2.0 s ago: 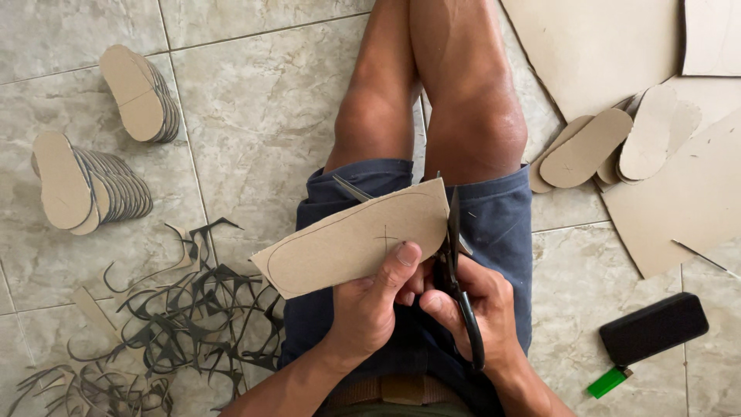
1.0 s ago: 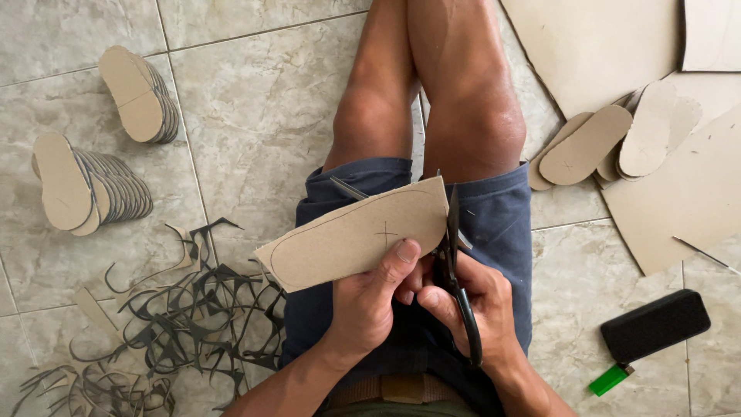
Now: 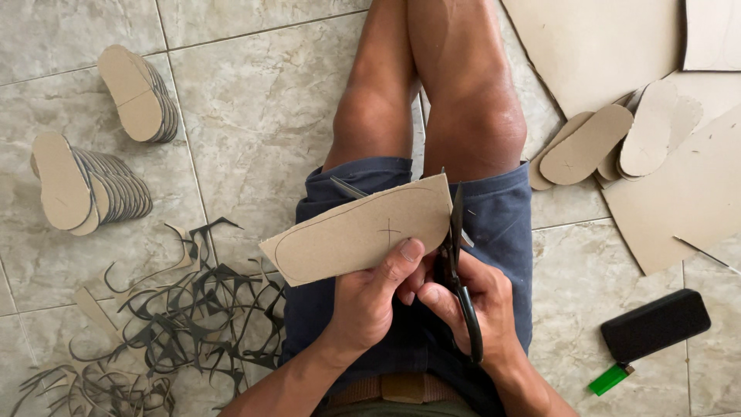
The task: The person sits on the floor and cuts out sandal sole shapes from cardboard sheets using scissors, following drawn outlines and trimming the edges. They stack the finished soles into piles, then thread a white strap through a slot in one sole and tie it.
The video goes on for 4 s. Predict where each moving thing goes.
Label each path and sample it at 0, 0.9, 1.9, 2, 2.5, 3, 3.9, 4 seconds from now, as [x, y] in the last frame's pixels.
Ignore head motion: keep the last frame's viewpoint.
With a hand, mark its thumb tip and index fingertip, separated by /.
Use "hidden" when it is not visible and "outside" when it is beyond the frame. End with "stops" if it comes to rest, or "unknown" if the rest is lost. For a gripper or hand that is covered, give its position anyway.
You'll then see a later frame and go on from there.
cardboard sole piece marked with a cross: [358, 232] [357, 232] [349, 240] [346, 242] [338, 249] [332, 256] [318, 250] [317, 244]
black scissors: [455, 271] [453, 270] [449, 277] [448, 277] [447, 280] [448, 286] [450, 298] [450, 298]
left hand: [412, 245]/[423, 259] [412, 247]/[422, 256] [400, 251]/[410, 259] [399, 249]/[410, 259] [394, 233]/[408, 253] [389, 244]/[400, 261] [381, 254]/[383, 261] [376, 252]/[378, 254]
right hand: [418, 284]/[419, 277] [416, 283]/[418, 278] [423, 305]/[415, 278] [426, 311]/[415, 275] [423, 311]/[422, 280] [432, 324]/[420, 289] [442, 340]/[421, 290] [442, 343]/[422, 293]

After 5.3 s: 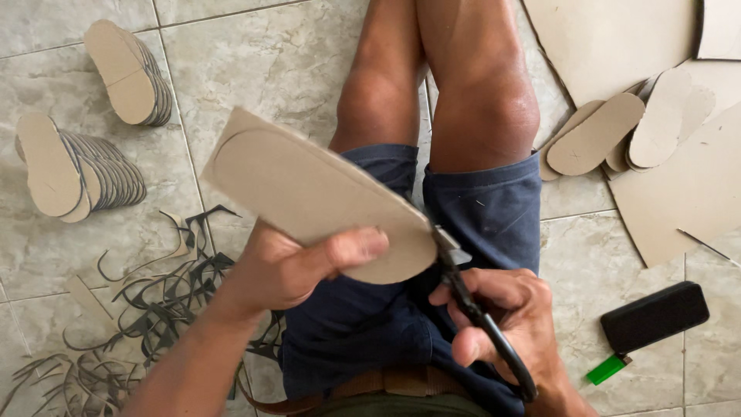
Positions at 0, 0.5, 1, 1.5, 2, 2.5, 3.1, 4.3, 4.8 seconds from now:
cardboard sole piece marked with a cross: [321, 197] [345, 169] [359, 179] [380, 197] [374, 198] [392, 220] [408, 248] [430, 300] [428, 308]
black scissors: [463, 295] [467, 286] [476, 288] [486, 303] [471, 298] [468, 298] [470, 297] [476, 302] [473, 303]
left hand: [374, 231]/[373, 232] [349, 200]/[358, 200] [361, 204]/[373, 204] [375, 206]/[384, 218] [371, 208]/[381, 219] [385, 228]/[399, 231] [406, 250]/[423, 246] [418, 260]/[434, 245] [420, 263]/[438, 246]
right hand: [459, 353]/[443, 301] [448, 328]/[438, 288] [473, 336]/[441, 269] [482, 350]/[451, 282] [450, 349]/[450, 301] [438, 315]/[466, 316] [438, 312]/[452, 294] [432, 319]/[437, 285] [436, 320]/[432, 268]

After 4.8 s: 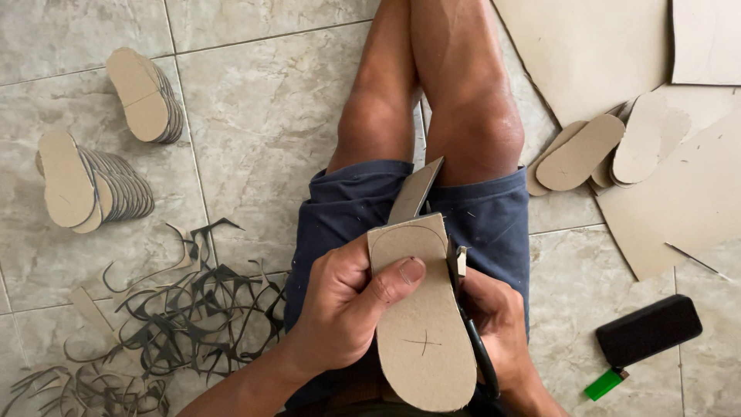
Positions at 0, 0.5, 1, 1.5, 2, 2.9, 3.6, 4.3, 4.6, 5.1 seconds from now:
cardboard sole piece marked with a cross: [420, 312] [420, 296] [412, 267] [411, 286] [419, 306] [408, 288] stops
black scissors: [465, 310] [464, 301] [463, 279] [454, 291] [460, 304] [447, 292] [445, 291] [444, 291] [444, 292] [447, 296]
left hand: [412, 268]/[430, 253] [415, 271]/[430, 262] [405, 256]/[421, 240] [405, 256]/[419, 253] [410, 269]/[428, 258] [405, 251]/[420, 247] [403, 250]/[419, 250] [405, 253]/[420, 247] [404, 253]/[420, 249] [407, 257]/[420, 255]
right hand: [430, 326]/[426, 277] [431, 312]/[428, 277] [426, 288]/[428, 251] [419, 301]/[418, 269] [429, 321]/[420, 297] [425, 300]/[420, 283] [422, 298]/[416, 282] [418, 303]/[413, 280] [420, 302]/[413, 280] [422, 300]/[419, 288]

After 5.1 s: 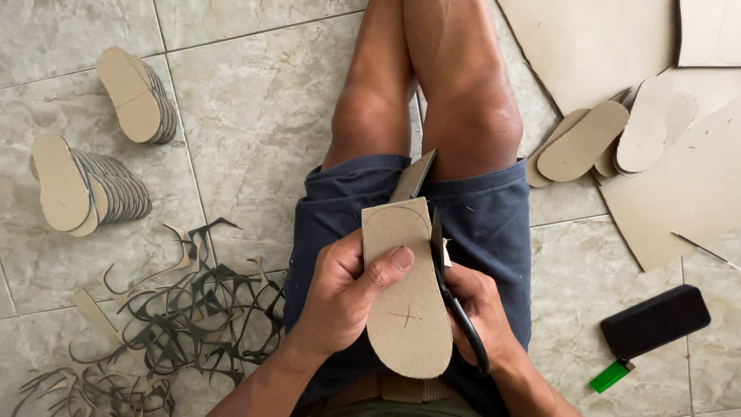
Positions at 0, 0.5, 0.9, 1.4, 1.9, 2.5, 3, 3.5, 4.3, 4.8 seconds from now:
cardboard sole piece marked with a cross: [405, 288] [414, 301] [408, 287] [415, 290] [417, 297] [414, 292] [412, 279] [406, 274] stops
black scissors: [447, 292] [458, 300] [453, 291] [459, 294] [465, 297] [459, 292] [456, 284] [449, 277] stops
left hand: [403, 254]/[418, 252] [410, 266]/[426, 254] [404, 259]/[420, 243] [411, 270]/[426, 246] [412, 267]/[430, 254] [410, 262]/[425, 249] [408, 256]/[424, 240] [402, 248]/[419, 238] stops
right hand: [422, 296]/[419, 284] [429, 306]/[429, 280] [428, 298]/[426, 277] [425, 301]/[425, 279] [434, 314]/[427, 290] [431, 301]/[425, 282] [430, 291]/[422, 271] [427, 292]/[422, 273] stops

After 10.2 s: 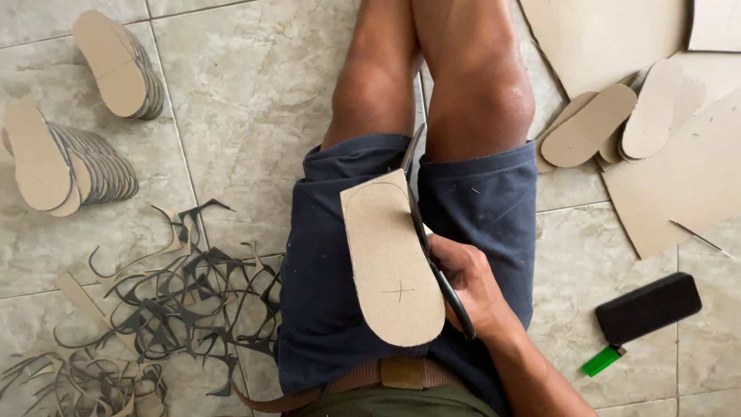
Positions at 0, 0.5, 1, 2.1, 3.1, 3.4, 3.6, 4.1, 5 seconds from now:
cardboard sole piece marked with a cross: [390, 259] [387, 261] [402, 268] [414, 240] [397, 257] [410, 280] [394, 281] [372, 289] [350, 252]
black scissors: [433, 265] [429, 265] [444, 270] [462, 263] [454, 274] [457, 281] [453, 281] [449, 277] [460, 262]
right hand: [410, 273]/[407, 259] [408, 272]/[409, 262] [420, 283]/[422, 271] [431, 270]/[428, 252] [425, 276]/[436, 269] [426, 280]/[420, 258] [420, 291]/[424, 271] [421, 303]/[419, 280] [439, 296]/[429, 262]

